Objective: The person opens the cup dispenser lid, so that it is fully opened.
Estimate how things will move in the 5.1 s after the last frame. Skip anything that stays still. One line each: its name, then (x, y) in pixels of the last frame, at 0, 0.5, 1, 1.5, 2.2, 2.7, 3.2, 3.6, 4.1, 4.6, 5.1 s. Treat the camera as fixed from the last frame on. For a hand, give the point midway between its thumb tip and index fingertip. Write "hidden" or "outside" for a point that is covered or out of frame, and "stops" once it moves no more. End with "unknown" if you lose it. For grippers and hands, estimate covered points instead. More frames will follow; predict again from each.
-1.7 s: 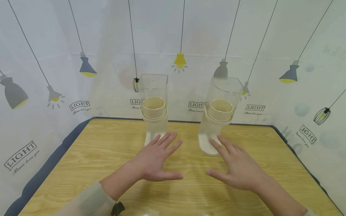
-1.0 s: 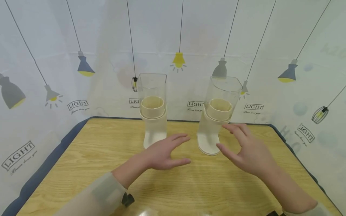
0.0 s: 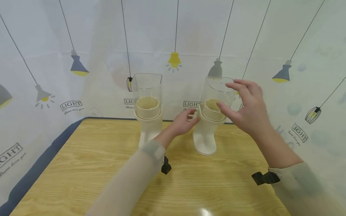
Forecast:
left hand: (197, 113) (201, 111) (200, 112) (199, 115) (198, 120) (198, 122) (201, 116) stops
right hand: (222, 95) (215, 94) (216, 95) (217, 97) (221, 98) (222, 99) (220, 98) (213, 91) stops

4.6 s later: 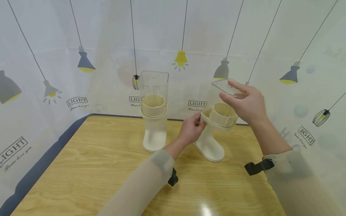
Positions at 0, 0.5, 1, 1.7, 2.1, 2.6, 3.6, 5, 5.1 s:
clear plastic dispenser lid: (227, 100) (226, 100) (228, 101) (226, 101) (227, 101) (228, 100) (235, 96) (263, 88) (267, 88)
right hand: (222, 88) (220, 90) (222, 89) (220, 90) (219, 91) (222, 89) (232, 83) (261, 73) (266, 73)

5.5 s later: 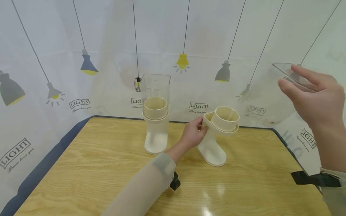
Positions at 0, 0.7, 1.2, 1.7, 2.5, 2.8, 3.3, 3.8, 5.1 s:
clear plastic dispenser lid: (281, 93) (289, 104) (285, 112) (279, 121) (265, 130) (261, 131) stops
cream cup dispenser stand: (215, 135) (215, 134) (216, 133) (216, 132) (214, 130) stops
left hand: (207, 121) (207, 120) (204, 120) (204, 117) (204, 115) stops
right hand: (281, 76) (292, 85) (285, 96) (277, 106) (265, 116) (261, 117) (262, 119) (259, 120) (258, 121)

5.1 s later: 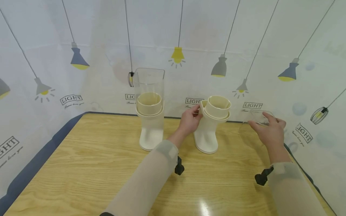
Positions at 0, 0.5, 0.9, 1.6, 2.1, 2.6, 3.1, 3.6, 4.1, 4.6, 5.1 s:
left hand: (201, 109) (198, 113) (195, 118) (173, 142) (151, 140) (140, 125) (144, 109) (146, 109) (145, 111) (145, 118) (145, 120)
right hand: (254, 116) (259, 113) (261, 111) (236, 125) (212, 129) (183, 117) (157, 94) (146, 90) (151, 93) (150, 92) (148, 85)

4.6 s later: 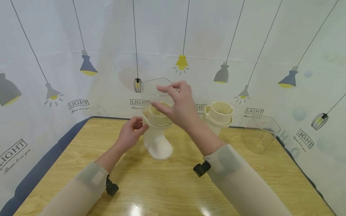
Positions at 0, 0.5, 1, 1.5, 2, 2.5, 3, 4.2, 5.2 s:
clear plastic dispenser lid: (158, 100) (159, 100) (160, 100) (160, 100) (162, 100) (159, 100) (161, 100) (163, 96) (196, 90)
right hand: (156, 98) (155, 91) (154, 93) (155, 92) (159, 89) (155, 90) (157, 87) (161, 82) (191, 76)

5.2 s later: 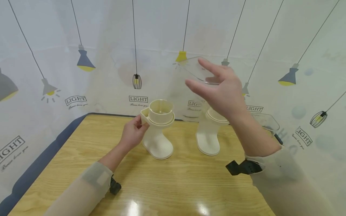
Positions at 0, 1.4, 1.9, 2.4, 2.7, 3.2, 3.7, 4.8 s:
clear plastic dispenser lid: (196, 87) (267, 107) (279, 124) (284, 142) (283, 150) (281, 157) (279, 158) (279, 160)
left hand: (151, 118) (150, 116) (149, 114) (149, 114) (150, 113) (151, 110) (152, 109) (141, 115)
right hand: (192, 72) (266, 91) (279, 105) (285, 122) (290, 131) (287, 138) (282, 142) (287, 135)

